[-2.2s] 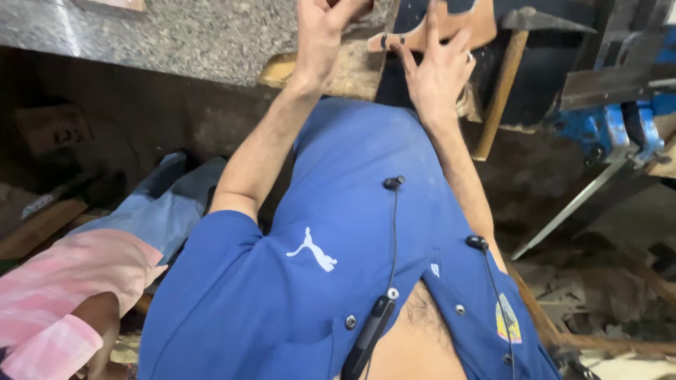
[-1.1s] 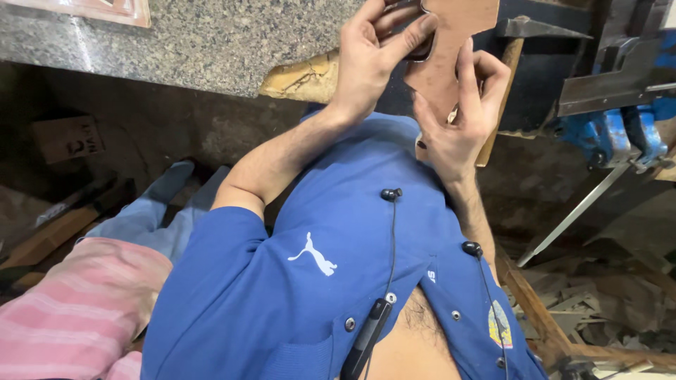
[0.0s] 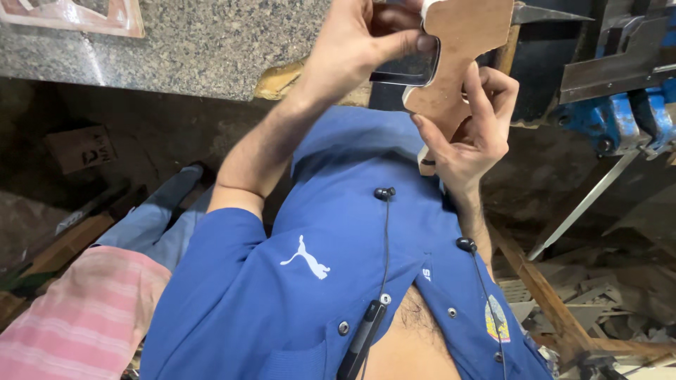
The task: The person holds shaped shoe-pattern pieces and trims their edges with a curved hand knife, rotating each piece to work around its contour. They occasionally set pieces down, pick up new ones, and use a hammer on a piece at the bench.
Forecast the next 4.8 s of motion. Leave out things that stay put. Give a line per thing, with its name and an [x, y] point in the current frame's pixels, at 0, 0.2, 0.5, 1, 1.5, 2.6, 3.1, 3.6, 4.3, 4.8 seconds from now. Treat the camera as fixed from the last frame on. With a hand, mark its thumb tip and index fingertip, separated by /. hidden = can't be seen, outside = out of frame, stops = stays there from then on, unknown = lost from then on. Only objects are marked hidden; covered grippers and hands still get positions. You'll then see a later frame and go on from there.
wooden shoe-pattern template: [454, 65] [460, 65] [460, 71] [466, 69] [450, 35] [432, 49] stops
bent dark metal strip: [428, 70] [430, 69] [430, 73] [436, 70] [402, 23] [533, 184] [515, 174] [516, 174] [525, 174] [518, 132]
wooden-handled hammer: [507, 58] [507, 58] [507, 58] [507, 58] [507, 58] [544, 235] [552, 228] [560, 225] [554, 225] [518, 165]
left hand: [431, 41]/[433, 10] [426, 42]/[432, 27] [429, 52]/[432, 30] [436, 50]/[435, 33] outside [531, 180]/[529, 173] [527, 170]/[521, 164] [527, 170]/[521, 166] [534, 171]/[528, 165] [526, 125]/[535, 110]
right hand: [412, 115]/[470, 65] [413, 118]/[471, 69] [414, 121]/[470, 78] [417, 115]/[477, 68] [426, 56]/[461, 21] [476, 221]/[492, 222] [478, 214]/[502, 221] [491, 210]/[519, 214] [502, 217]/[533, 224] [473, 171]/[510, 153]

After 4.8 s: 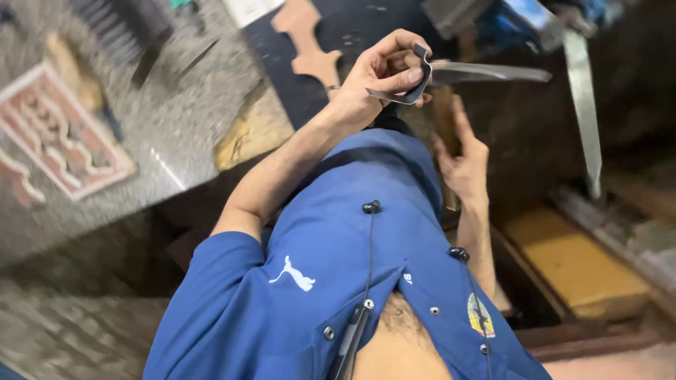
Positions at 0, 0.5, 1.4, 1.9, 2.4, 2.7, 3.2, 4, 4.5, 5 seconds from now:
wooden shoe-pattern template: [309, 51] [309, 51] [273, 71] [275, 75] [284, 77] [291, 74] [300, 77] [311, 78] [308, 80] [310, 86]
bent dark metal strip: [419, 84] [270, 95] [248, 87] [263, 86] [271, 88] [273, 85] [262, 95] [272, 101] [289, 95] [288, 100]
wooden-handled hammer: [446, 114] [364, 70] [193, 141] stops
left hand: [420, 74]/[424, 54] [262, 79]/[260, 59] [233, 73]/[207, 53] [241, 69]/[250, 48] [251, 71]/[262, 54] [256, 73]/[252, 56] [250, 94]/[243, 64] [272, 89]/[268, 72] [283, 85]/[276, 68] [283, 94]/[281, 69]
right hand: [433, 136]/[456, 100] [392, 66]/[398, 44] [286, 126]/[278, 70] [292, 129]/[277, 77] [295, 134]/[288, 79] [298, 131]/[296, 77] [306, 129]/[303, 82] [314, 125]/[309, 82] [312, 134]/[311, 83] [311, 139]/[310, 89]

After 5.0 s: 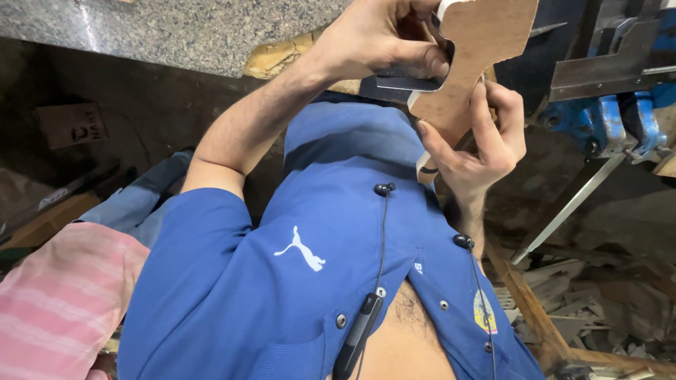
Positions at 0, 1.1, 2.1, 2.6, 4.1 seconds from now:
wooden shoe-pattern template: [467, 76] [462, 78] [457, 74] [472, 86] [433, 106]
bent dark metal strip: [438, 74] [433, 82] [475, 40] [501, 61] [481, 99]
left hand: [444, 67]/[454, 41] [442, 74]/[465, 45] [443, 49]/outside [463, 87]/[483, 33] [367, 94]/[464, 49]
right hand: [419, 119]/[474, 81] [416, 122]/[472, 77] [458, 98]/[479, 58] [490, 124]/[467, 74] [456, 128]/[454, 112]

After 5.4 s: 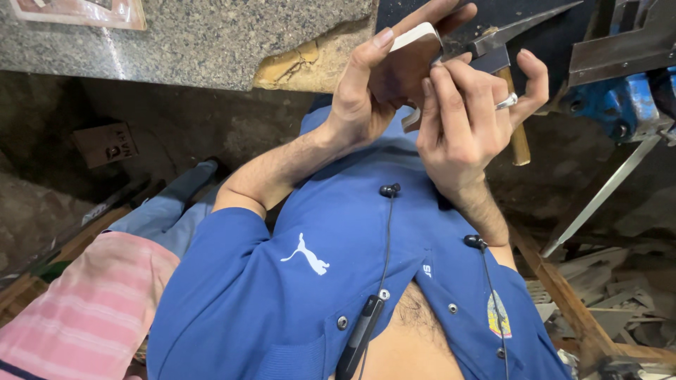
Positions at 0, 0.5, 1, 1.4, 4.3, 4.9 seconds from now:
wooden shoe-pattern template: [407, 72] [410, 41] [425, 45] [423, 24] stops
bent dark metal strip: [470, 61] [461, 27] [465, 14] [401, 4] hidden outside
wooden-handled hammer: [506, 89] [506, 89] [506, 89] [506, 89] [504, 45] [493, 60]
left hand: [382, 38]/[446, 9] outside [433, 0]/outside outside unknown
right hand: [433, 75]/[434, 62] [445, 42]/[447, 29] [443, 30]/[451, 27] [427, 60]/[446, 47] [473, 1]/outside outside

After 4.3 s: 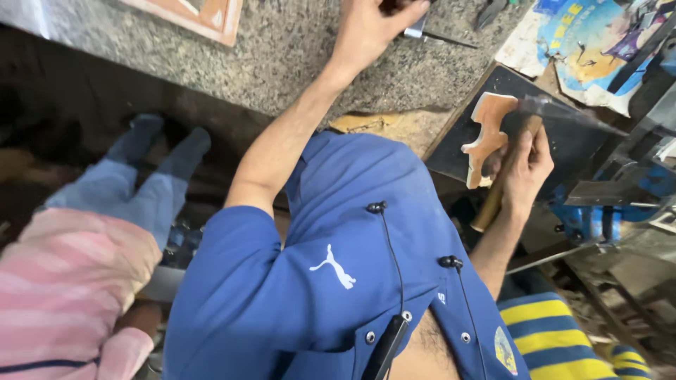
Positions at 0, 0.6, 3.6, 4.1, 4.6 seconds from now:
bent dark metal strip: hidden [466, 123] [313, 132] hidden hidden
wooden-handled hammer: [520, 150] [503, 150] [503, 150] [474, 160] [447, 170]
right hand: [527, 131]/[521, 120] [475, 127]/[470, 116] [449, 142]/[457, 135] unknown

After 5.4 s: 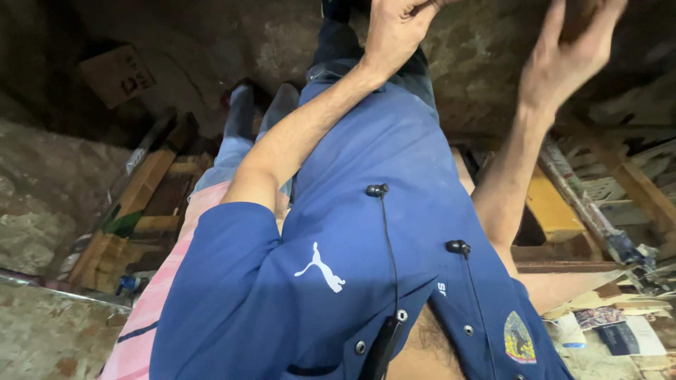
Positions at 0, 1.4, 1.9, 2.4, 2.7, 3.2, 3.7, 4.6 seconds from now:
bent dark metal strip: hidden hidden hidden hidden [456, 3] outside [636, 16] outside
wooden-handled hammer: [579, 16] [518, 142] [503, 128] [514, 117] [581, 73] outside outside outside
left hand: outside [452, 12]/[431, 37] [458, 17]/[449, 27] unknown
right hand: [558, 2]/outside [463, 159]/[513, 155] [461, 151]/[503, 144] [472, 143]/[515, 133] [544, 103]/[596, 91] outside outside outside

